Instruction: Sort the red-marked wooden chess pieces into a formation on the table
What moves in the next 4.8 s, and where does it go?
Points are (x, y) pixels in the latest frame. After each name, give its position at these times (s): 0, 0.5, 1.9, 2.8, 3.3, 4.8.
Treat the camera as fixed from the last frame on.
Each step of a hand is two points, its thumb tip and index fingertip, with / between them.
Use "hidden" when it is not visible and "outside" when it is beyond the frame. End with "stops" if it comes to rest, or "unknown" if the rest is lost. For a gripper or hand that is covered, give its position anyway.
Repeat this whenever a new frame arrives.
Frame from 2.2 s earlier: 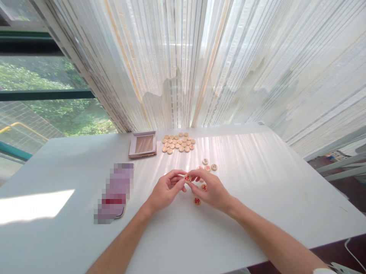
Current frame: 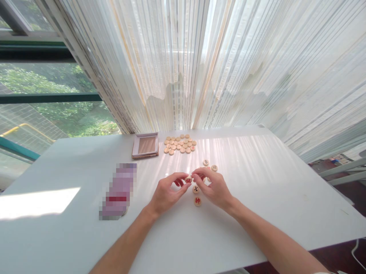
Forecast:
wooden chess piece with red 炮: (188, 180) (183, 183) (188, 201) stops
left hand: (189, 184)/(188, 176) (186, 184)/(188, 180) (190, 206)/(190, 199) (192, 200)/(194, 191) (193, 205)/(195, 188) (190, 203)/(188, 198)
right hand: (195, 176)/(193, 178) (224, 146)/(223, 147) (202, 200)/(219, 207) (209, 187)/(226, 193) (209, 186)/(227, 193) (202, 196)/(221, 207)

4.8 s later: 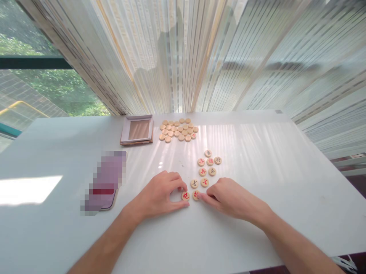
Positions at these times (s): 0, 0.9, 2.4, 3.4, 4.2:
left hand: (187, 201)/(184, 194) (179, 175)/(179, 178) (202, 162)/(203, 161) (189, 146)/(192, 141) (185, 150)/(187, 137)
right hand: (201, 193)/(222, 207) (220, 163)/(233, 181) (215, 156)/(219, 154) (221, 148)/(220, 150) (225, 146)/(221, 148)

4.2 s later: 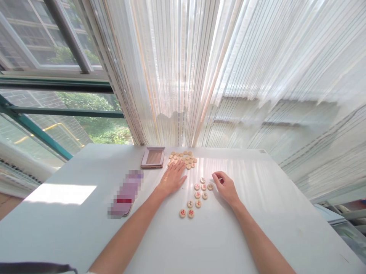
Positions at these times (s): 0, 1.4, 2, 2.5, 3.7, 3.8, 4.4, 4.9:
left hand: (186, 176)/(188, 166) (186, 194)/(187, 189) (183, 189)/(186, 189) (183, 190)/(185, 184) (183, 191)/(185, 185) (184, 193)/(186, 186) (186, 195)/(187, 190) (187, 199)/(189, 191)
right hand: (214, 175)/(213, 177) (190, 195)/(185, 191) (192, 197)/(188, 191) (195, 195)/(191, 188) (199, 190)/(195, 185) (194, 195)/(190, 188) (190, 197)/(187, 192) (192, 195)/(188, 191)

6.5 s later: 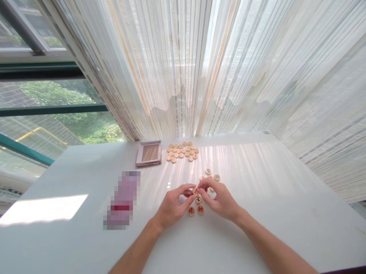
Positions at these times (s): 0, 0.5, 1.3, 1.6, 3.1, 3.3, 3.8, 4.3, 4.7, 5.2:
left hand: (194, 198)/(196, 186) (192, 194)/(195, 184) (194, 194)/(192, 192) (191, 189)/(193, 189) (193, 198)/(196, 187) (194, 199)/(198, 189) (194, 196)/(195, 185) (191, 192)/(193, 184) (193, 194)/(192, 190) (189, 190)/(193, 188)
right hand: (201, 190)/(199, 192) (199, 193)/(195, 188) (197, 200)/(193, 196) (197, 198)/(193, 192) (197, 193)/(197, 192) (197, 192)/(199, 194) (201, 190)/(197, 190) (199, 195)/(194, 190) (197, 198)/(193, 195) (198, 196)/(194, 192)

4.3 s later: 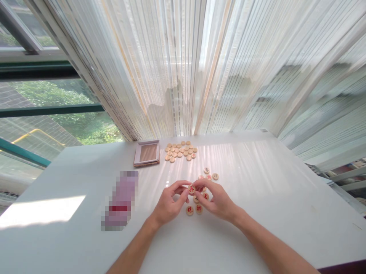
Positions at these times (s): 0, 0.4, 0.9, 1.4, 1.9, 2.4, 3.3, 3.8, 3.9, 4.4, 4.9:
wooden chess piece with red 兵: (192, 190) (191, 191) (191, 192) (192, 190) (195, 193) (195, 192) (187, 187) (187, 188) (187, 187) (198, 169) (199, 170)
left hand: (189, 191)/(192, 183) (191, 193)/(190, 189) (188, 189)/(191, 187) (191, 195)/(192, 185) (194, 199)/(197, 190) (193, 198)/(196, 189) (186, 190)/(188, 184) (186, 191)/(189, 186) (187, 189)/(189, 187) (199, 171)/(200, 170) (199, 172)/(202, 171)
right hand: (197, 193)/(192, 189) (195, 197)/(191, 194) (196, 195)/(192, 191) (198, 191)/(194, 189) (195, 194)/(198, 194) (197, 188)/(198, 192) (225, 153)/(224, 154) (228, 155)/(228, 157) (227, 156)/(227, 157) stops

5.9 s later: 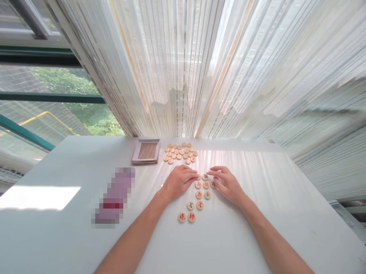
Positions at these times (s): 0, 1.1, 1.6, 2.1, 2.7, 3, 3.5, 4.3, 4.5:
round red-marked wooden chess piece: (195, 153) (195, 153) (195, 153) (202, 154) (190, 181) (187, 187) (190, 192) stops
left hand: (196, 179)/(201, 177) (193, 177)/(199, 175) (187, 173)/(191, 168) (179, 179)/(184, 177) (186, 190)/(188, 181) (189, 194)/(190, 186) (191, 198)/(194, 190) (191, 199)/(188, 191) (191, 201)/(188, 191)
right hand: (216, 177)/(208, 174) (217, 178)/(206, 176) (212, 165)/(207, 159) (205, 160)/(199, 156) (196, 182)/(192, 179) (193, 183)/(190, 186) (194, 187)/(193, 192) (193, 193)/(192, 192) (192, 194)/(191, 193)

